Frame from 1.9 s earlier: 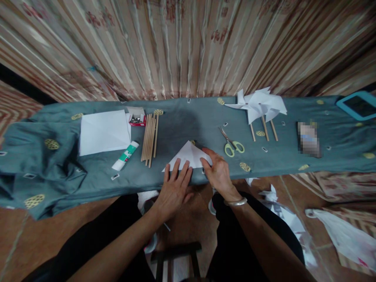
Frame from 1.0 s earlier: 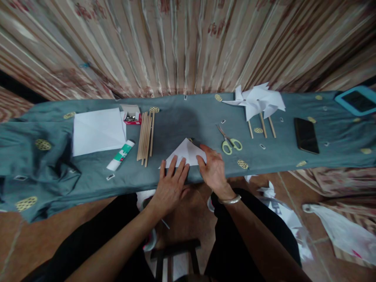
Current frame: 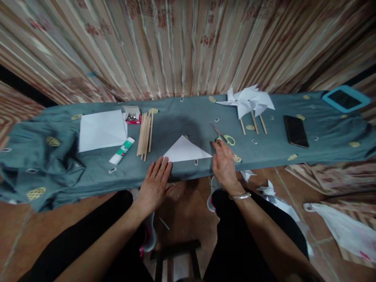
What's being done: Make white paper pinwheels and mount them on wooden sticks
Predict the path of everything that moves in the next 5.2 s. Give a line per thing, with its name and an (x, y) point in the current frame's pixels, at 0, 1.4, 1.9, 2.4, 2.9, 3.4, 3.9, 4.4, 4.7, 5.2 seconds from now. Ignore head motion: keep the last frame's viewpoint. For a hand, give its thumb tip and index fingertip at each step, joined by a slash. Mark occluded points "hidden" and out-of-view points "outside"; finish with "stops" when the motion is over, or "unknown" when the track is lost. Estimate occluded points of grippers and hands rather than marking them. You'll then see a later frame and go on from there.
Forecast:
square sheet of white paper: (184, 150) (188, 155) (185, 156) (185, 154) (190, 155) (182, 157) (177, 153) (175, 147) stops
left hand: (171, 184)/(171, 163) (186, 175)/(187, 154) (179, 162)/(170, 141) (171, 158)/(181, 152) (168, 157)/(174, 157) (175, 174)/(183, 170) (169, 164)/(171, 156) (178, 173)/(182, 156) stops
right hand: (215, 154)/(212, 142) (202, 160)/(200, 152) (196, 156)/(195, 152) (190, 168)/(178, 165) (205, 158)/(196, 152) (195, 167)/(192, 165) (192, 158)/(189, 158) (188, 148)/(185, 146) stops

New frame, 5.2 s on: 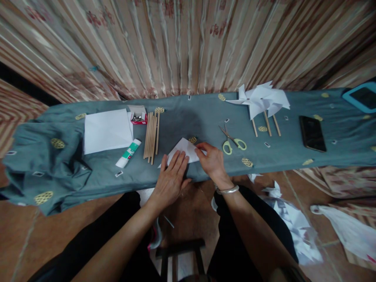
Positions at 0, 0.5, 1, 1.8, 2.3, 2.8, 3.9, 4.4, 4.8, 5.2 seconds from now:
square sheet of white paper: (184, 149) (184, 149) (184, 149) (186, 155) (186, 156) (185, 157) (197, 157) (177, 134) (174, 127) (156, 123)
scissors with light green handles: (231, 141) (231, 141) (231, 141) (231, 141) (231, 141) (231, 141) (229, 142) (227, 146) (218, 157) (205, 169)
left hand: (189, 178)/(189, 157) (190, 177)/(189, 158) (189, 179)/(189, 159) (168, 190)/(167, 170) (168, 181)/(163, 161) (167, 171)/(160, 151) (190, 166)/(184, 162) (183, 155)/(179, 149) (182, 150)/(174, 142) (173, 143)/(166, 136)
right hand: (197, 149)/(194, 148) (197, 148)/(194, 147) (191, 154)/(195, 145) (216, 157)/(215, 145) (211, 156)/(209, 146) (208, 159)/(204, 158) (235, 145)/(231, 137) (231, 152)/(232, 148) (223, 163)/(224, 155) (207, 184)/(204, 172)

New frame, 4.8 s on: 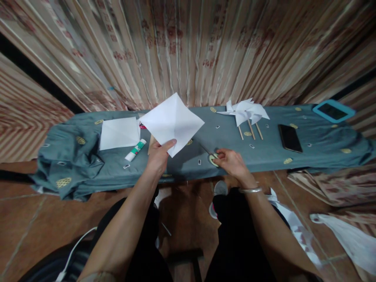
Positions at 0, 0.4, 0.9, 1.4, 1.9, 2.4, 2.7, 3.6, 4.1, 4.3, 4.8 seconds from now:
square sheet of white paper: (173, 124) (161, 121) (168, 120) (176, 121) (177, 122) (175, 122) (175, 122) (181, 123) (183, 124) stops
scissors with light green handles: (211, 157) (199, 163) (193, 168) (194, 164) stops
left hand: (178, 140)/(174, 137) (173, 135)/(167, 132) (177, 136)/(174, 134) (185, 137)/(182, 137) (185, 137)/(182, 137) (182, 138)/(181, 137) (182, 139)/(180, 140) (185, 140)/(183, 142) (186, 142)/(184, 144) stops
right hand: (214, 159)/(215, 154) (198, 170)/(197, 163) (189, 174)/(184, 167) (191, 168)/(185, 163) stops

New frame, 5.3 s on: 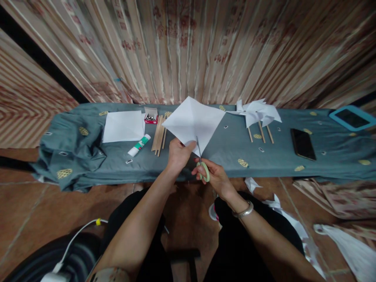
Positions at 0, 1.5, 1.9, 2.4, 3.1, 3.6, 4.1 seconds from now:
square sheet of white paper: (194, 125) (196, 127) (196, 127) (197, 127) (195, 130) (193, 130) (181, 125)
scissors with light green handles: (201, 162) (203, 162) (203, 161) (203, 161) (201, 162) (199, 162) (208, 175)
left hand: (195, 143)/(193, 142) (197, 146)/(194, 144) (198, 146)/(194, 146) (198, 147)/(195, 147) (196, 145)/(194, 144) (192, 144)/(190, 147) (177, 139)/(176, 140)
right hand: (196, 166)/(193, 162) (198, 165)/(194, 163) (198, 164)/(195, 164) (198, 164)/(196, 166) (196, 166)/(195, 169) (194, 167)/(193, 170) (204, 182)/(202, 179)

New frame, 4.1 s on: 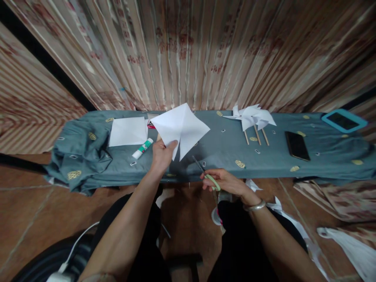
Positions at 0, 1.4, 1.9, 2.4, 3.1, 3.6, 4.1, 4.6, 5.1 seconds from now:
square sheet of white paper: (182, 129) (198, 142) (178, 125) (186, 131) (186, 129) (185, 129) (187, 131) (188, 131) (192, 133)
scissors with light green handles: (206, 175) (222, 145) (203, 173) (206, 172) (204, 170) (202, 169) (203, 169) stops
left hand: (178, 142)/(177, 142) (190, 142)/(186, 138) (169, 128)/(166, 125) (176, 132)/(175, 129) (177, 131)/(174, 129) (175, 131)/(172, 130) (178, 132)/(174, 132) (179, 133)/(175, 133) (181, 136)/(178, 134)
right hand: (203, 180)/(202, 179) (210, 146)/(213, 146) (197, 180)/(194, 175) (199, 179)/(194, 174) (198, 178)/(193, 174) (197, 178)/(193, 174) (197, 177)/(194, 173) (196, 175)/(194, 172) (196, 174)/(193, 171)

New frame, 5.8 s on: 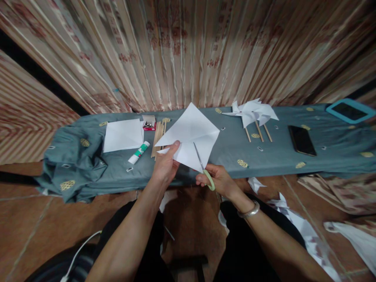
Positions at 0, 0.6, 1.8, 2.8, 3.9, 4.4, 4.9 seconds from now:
square sheet of white paper: (192, 138) (189, 136) (188, 137) (197, 161) (181, 135) (180, 132) (183, 133)
scissors with light green handles: (204, 170) (203, 170) (202, 171) (225, 157) (207, 165) (198, 181) (198, 180)
left hand: (181, 141)/(177, 139) (180, 140)/(175, 138) (179, 140)/(175, 139) (189, 154)/(186, 157) (185, 145)/(178, 143) (183, 142)/(178, 140) (186, 144)/(181, 141)
right hand: (195, 178)/(196, 177) (193, 177)/(193, 176) (192, 178)/(192, 176) (212, 167)/(213, 160) (195, 168)/(197, 164) (187, 185)/(188, 187) (187, 182)/(188, 187)

